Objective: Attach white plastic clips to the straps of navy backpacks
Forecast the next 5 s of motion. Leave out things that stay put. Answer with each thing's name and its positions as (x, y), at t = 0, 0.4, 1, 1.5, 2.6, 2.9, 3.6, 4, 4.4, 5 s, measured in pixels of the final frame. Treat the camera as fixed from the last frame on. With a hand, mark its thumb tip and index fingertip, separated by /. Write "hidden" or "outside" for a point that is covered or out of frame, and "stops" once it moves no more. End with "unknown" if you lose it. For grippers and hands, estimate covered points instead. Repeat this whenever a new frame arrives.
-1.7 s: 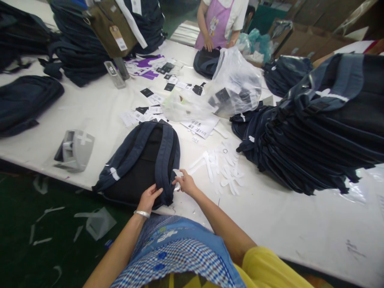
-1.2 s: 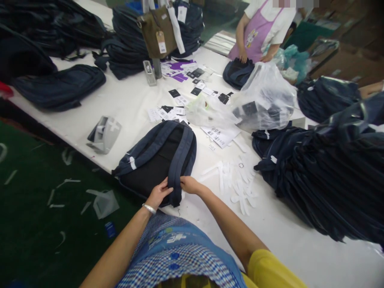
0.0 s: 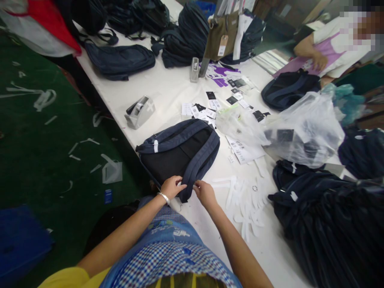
navy backpack: (179, 157) (179, 157) (179, 157) (179, 156) (179, 154) (179, 154) (180, 154) (180, 155) (179, 151) (176, 148)
white plastic strap clip: hidden (187, 184) (180, 184) (178, 184) (180, 185) (180, 184) (183, 184) (180, 184) (183, 182) (183, 182)
white plastic strap clip: (156, 146) (156, 146) (156, 146) (156, 146) (156, 146) (156, 146) (156, 146) (156, 146) (156, 147) (160, 153)
left hand: (186, 185)/(184, 183) (186, 185)/(183, 177) (179, 187)/(179, 180) (179, 184)/(176, 180) (180, 185)/(178, 181) (176, 184)/(173, 179) (182, 182)/(179, 175) (164, 162)/(167, 159) (156, 141)/(155, 143) (153, 142)/(157, 140)
right hand: (195, 187)/(194, 187) (195, 188)/(191, 185) (185, 184)/(184, 185) (182, 185)/(182, 185) (183, 186)/(182, 188) (185, 185)/(184, 187) (189, 187)/(189, 189) (181, 173)/(179, 171) (155, 149)/(158, 147) (155, 150)/(157, 150)

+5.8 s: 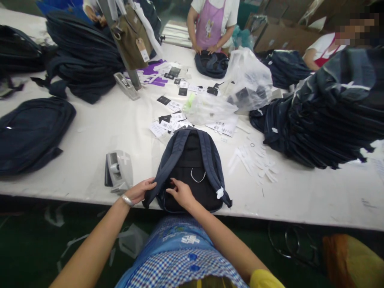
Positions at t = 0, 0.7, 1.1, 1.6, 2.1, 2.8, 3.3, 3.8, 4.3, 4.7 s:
white plastic strap clip: (198, 178) (198, 178) (198, 178) (195, 176) (182, 184) (164, 186) (170, 191) (164, 189) (165, 186) (165, 185)
left hand: (159, 184)/(163, 180) (168, 188)/(166, 182) (170, 191)/(172, 186) (172, 191)/(172, 187) (169, 190)/(171, 185) (171, 192)/(162, 175) (169, 192)/(155, 176) (168, 191)/(156, 177) (162, 190)/(163, 188) (164, 183)/(163, 179)
right hand: (170, 189)/(171, 180) (170, 188)/(168, 185) (172, 188)/(170, 192) (197, 181)/(195, 178) (182, 185)/(181, 184) (174, 197)/(173, 196) (179, 197)/(178, 192) (171, 194)/(167, 194) (167, 189)/(168, 190) (167, 188)/(168, 190)

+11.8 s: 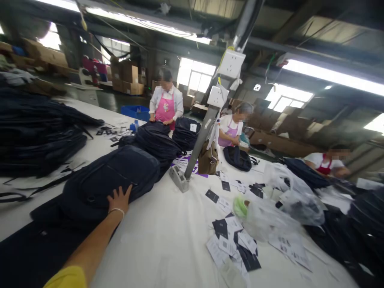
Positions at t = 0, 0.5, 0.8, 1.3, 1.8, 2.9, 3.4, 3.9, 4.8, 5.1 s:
navy backpack: (108, 182) (114, 177) (190, 255) outside outside outside outside outside outside outside
left hand: (127, 201)/(130, 186) (116, 165)/(113, 159) (205, 217)/(181, 187) outside outside outside outside outside outside outside

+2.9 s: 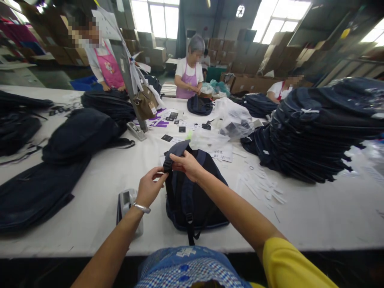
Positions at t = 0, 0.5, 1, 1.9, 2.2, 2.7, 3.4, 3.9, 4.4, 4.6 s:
navy backpack: (197, 192) (197, 190) (196, 188) (195, 181) (192, 181) (189, 182) (191, 179) (194, 180) (197, 184) (197, 183)
left hand: (169, 174)/(167, 169) (165, 181)/(164, 180) (168, 194)/(166, 187) (166, 185)/(165, 183) (161, 188)/(164, 190) (164, 192)/(165, 192) (168, 190)/(169, 186) (173, 193)/(175, 191) stops
right hand: (171, 153)/(173, 152) (166, 156)/(169, 152) (165, 160)/(167, 157) (162, 161)/(162, 159) (164, 186)/(161, 184) (168, 183)/(163, 181) (166, 179)/(164, 170) (173, 153)/(172, 155) (177, 184)/(177, 185) (181, 188)/(179, 188)

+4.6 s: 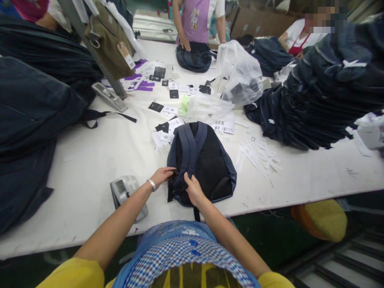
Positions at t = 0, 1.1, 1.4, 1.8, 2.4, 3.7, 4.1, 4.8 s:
navy backpack: (202, 164) (196, 164) (189, 162) (191, 163) (201, 163) (201, 164) (200, 165) (200, 169)
left hand: (174, 173)/(176, 170) (176, 179)/(178, 166) (177, 169)/(180, 164) (177, 176)/(175, 168) (181, 177)/(181, 175) (178, 175)/(177, 172) (179, 175)/(179, 172) (179, 187)/(180, 185)
right hand: (185, 173)/(182, 172) (197, 152)/(193, 152) (193, 139)/(191, 140) (184, 135)/(183, 136) (180, 140)/(179, 140) (177, 185)/(179, 180) (175, 188)/(178, 184) (178, 191)/(183, 185)

